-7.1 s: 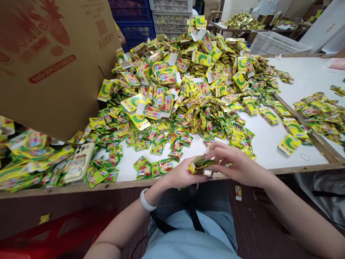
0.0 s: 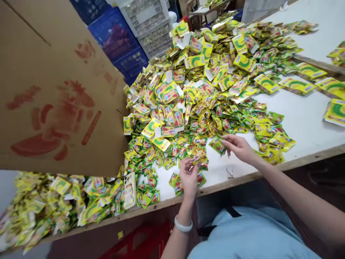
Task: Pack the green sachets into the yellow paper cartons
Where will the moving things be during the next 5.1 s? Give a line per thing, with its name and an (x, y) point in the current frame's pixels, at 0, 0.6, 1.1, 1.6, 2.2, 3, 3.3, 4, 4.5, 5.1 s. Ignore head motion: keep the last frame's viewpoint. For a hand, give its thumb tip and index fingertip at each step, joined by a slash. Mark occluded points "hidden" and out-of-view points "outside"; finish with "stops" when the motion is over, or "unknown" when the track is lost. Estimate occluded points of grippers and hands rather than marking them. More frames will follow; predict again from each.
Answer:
bunch of green sachets: (218, 145) (235, 150) (223, 149) (212, 148) (235, 161) (226, 153) (237, 149) (227, 171) hidden hidden
yellow paper carton: hidden hidden hidden hidden (179, 111) (215, 151) (206, 159) (229, 177) (301, 141) outside
left hand: (198, 163)/(194, 161) (233, 158)/(219, 142) unknown
right hand: (220, 143)/(216, 144) (237, 145)/(236, 147) unknown

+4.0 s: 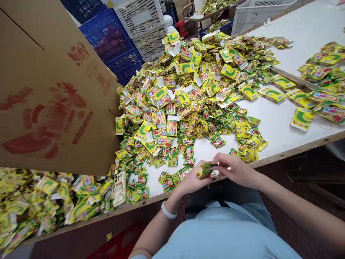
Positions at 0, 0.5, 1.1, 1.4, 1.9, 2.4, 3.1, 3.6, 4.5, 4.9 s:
yellow paper carton: (204, 172) (260, 143) (312, 131) stops
bunch of green sachets: hidden hidden (188, 159) (189, 160) (193, 164) (210, 157) (203, 148) (202, 159) hidden hidden
yellow paper carton: hidden hidden (166, 144) (166, 144) (166, 144) (164, 142) (198, 162) (198, 166) (289, 104) (289, 104)
bunch of green and yellow sachets: hidden hidden hidden hidden hidden hidden hidden hidden (249, 152) (198, 156)
left hand: (214, 180)/(212, 169) (196, 154)/(196, 147) (180, 151)/(178, 150) (190, 157)/(189, 161) (200, 170)/(192, 155) (167, 147)/(169, 138) (207, 168)/(205, 165) (209, 170)/(198, 148) (173, 158)/(175, 154) (193, 151)/(196, 153)
right hand: (214, 168)/(210, 171) (269, 139)/(266, 138) (190, 165)/(190, 160) (191, 165)/(195, 162) (195, 167)/(191, 152) (212, 158)/(210, 158) (205, 150)/(201, 147) (207, 160)/(205, 161) (246, 153)/(246, 147) (204, 152)/(207, 153)

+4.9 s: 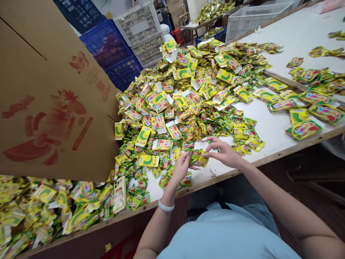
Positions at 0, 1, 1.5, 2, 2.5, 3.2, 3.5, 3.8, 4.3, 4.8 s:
bunch of green and yellow sachets: (198, 158) (217, 158) (205, 140) (203, 160) hidden hidden hidden hidden hidden hidden
yellow paper carton: (163, 145) (165, 144) (195, 164) (201, 161) (225, 156) (301, 97) stops
bunch of green and yellow sachets: hidden hidden hidden hidden hidden (236, 148) (218, 151) (206, 155) (198, 157) (212, 150)
left hand: (193, 154)/(196, 156) (165, 141)/(144, 138) (200, 157)/(199, 154) (208, 173)/(199, 146) (208, 168)/(205, 148) (187, 149)/(188, 152) (192, 152)/(192, 154) (194, 158)/(190, 156) (201, 162)/(196, 150) (180, 133)/(169, 131)
right hand: (204, 154)/(206, 155) (217, 161)/(215, 163) (206, 145)/(204, 143) (207, 160)/(200, 160) (234, 153)/(232, 158) (233, 146)/(235, 147) (218, 146)/(223, 147) (209, 151)/(212, 152) (199, 158)/(201, 153) (210, 153)/(211, 153)

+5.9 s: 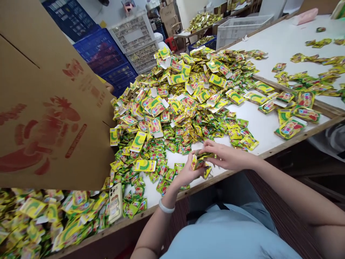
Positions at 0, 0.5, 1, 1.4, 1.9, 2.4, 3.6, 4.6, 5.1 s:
yellow paper carton: (197, 163) (211, 170) (285, 109) (285, 109) (285, 109) (285, 109) (285, 109) hidden hidden
bunch of green and yellow sachets: hidden hidden (204, 169) (195, 155) (197, 156) (212, 155) hidden hidden hidden
yellow paper carton: (145, 166) (145, 166) (145, 166) (145, 166) (145, 166) (145, 165) (203, 173) (288, 113) (288, 113)
bunch of green sachets: hidden hidden hidden hidden hidden hidden hidden (210, 145) (198, 156)
left hand: (208, 169)/(200, 154) (221, 180)/(210, 157) (182, 168)/(178, 165) (186, 155)/(188, 155) (191, 159)/(194, 157) (149, 169)/(152, 161) (212, 183)/(204, 156) (186, 143)/(188, 140) (200, 163)/(198, 147)
right hand: (205, 158)/(198, 157) (218, 167)/(216, 171) (208, 164)/(212, 158) (199, 154)/(204, 153) (195, 161)/(197, 155) (211, 156)/(211, 157) (207, 176)/(206, 183) (210, 144)/(212, 144) (200, 154)/(206, 153)

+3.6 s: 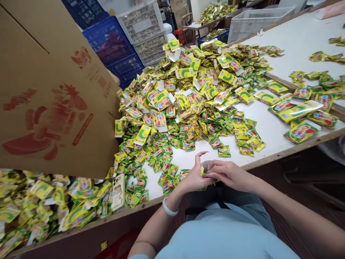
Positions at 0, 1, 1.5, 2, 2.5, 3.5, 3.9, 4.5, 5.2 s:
yellow paper carton: (205, 170) (301, 116) stops
bunch of green sachets: hidden (215, 144) (202, 153) (203, 153) (207, 155) (230, 151) (224, 143) (201, 149) hidden
yellow paper carton: hidden hidden hidden hidden hidden (152, 123) (189, 142) (200, 152) (196, 150)
left hand: (215, 181)/(208, 154) (190, 140)/(192, 137) (204, 160)/(203, 145) (208, 161)/(203, 144) (203, 152)/(202, 145) (156, 130)/(158, 126) (189, 142)/(190, 136) (207, 161)/(203, 140) (201, 157)/(196, 138)
right hand: (211, 174)/(209, 181) (214, 142)/(217, 142) (205, 152)/(210, 151) (205, 152)/(200, 147) (211, 151)/(208, 154) (234, 153)/(232, 156) (222, 145)/(224, 143) (200, 152)/(203, 154) (197, 160)/(197, 158)

